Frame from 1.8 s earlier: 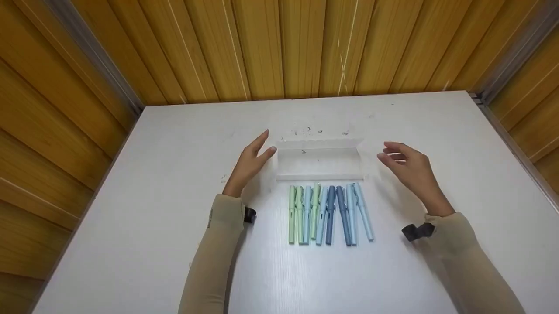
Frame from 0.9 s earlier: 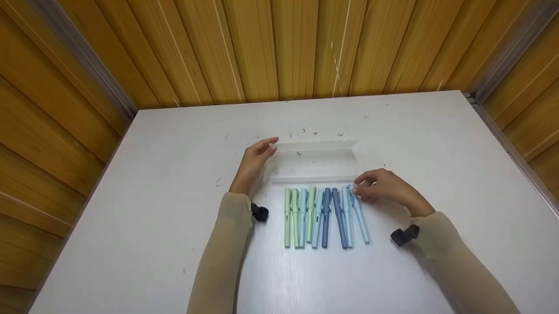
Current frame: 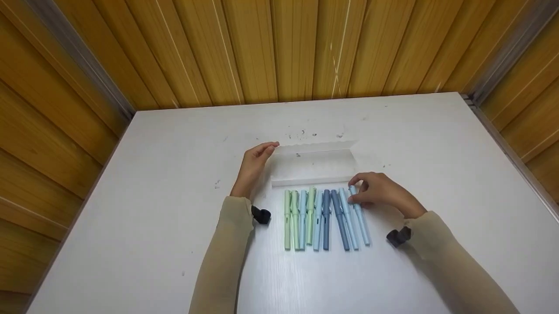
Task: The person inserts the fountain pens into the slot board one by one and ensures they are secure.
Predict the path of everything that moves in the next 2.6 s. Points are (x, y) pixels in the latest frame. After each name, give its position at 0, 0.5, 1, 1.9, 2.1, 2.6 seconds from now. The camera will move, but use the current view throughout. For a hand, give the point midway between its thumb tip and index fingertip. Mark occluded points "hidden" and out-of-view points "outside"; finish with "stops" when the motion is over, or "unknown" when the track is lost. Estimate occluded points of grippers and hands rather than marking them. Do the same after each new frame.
light blue fountain pen: (360, 216) (361, 215) (363, 216) (360, 214) (361, 212) (360, 201)
right hand: (354, 197) (356, 196) (357, 196) (354, 194) (356, 191) (356, 180)

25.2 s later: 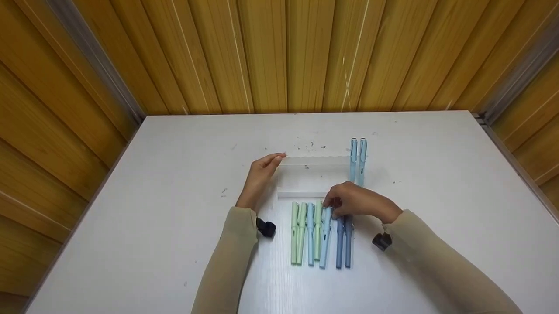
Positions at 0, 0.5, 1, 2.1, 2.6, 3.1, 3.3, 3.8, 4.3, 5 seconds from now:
light blue fountain pen: (325, 237) (325, 239) (323, 238) (322, 230) (329, 217) (334, 200) (338, 195) (341, 183) (343, 174) (345, 162)
right hand: (334, 216) (332, 218) (334, 219) (333, 205) (334, 192) (340, 175) (341, 170) (344, 157) (348, 148) (351, 139)

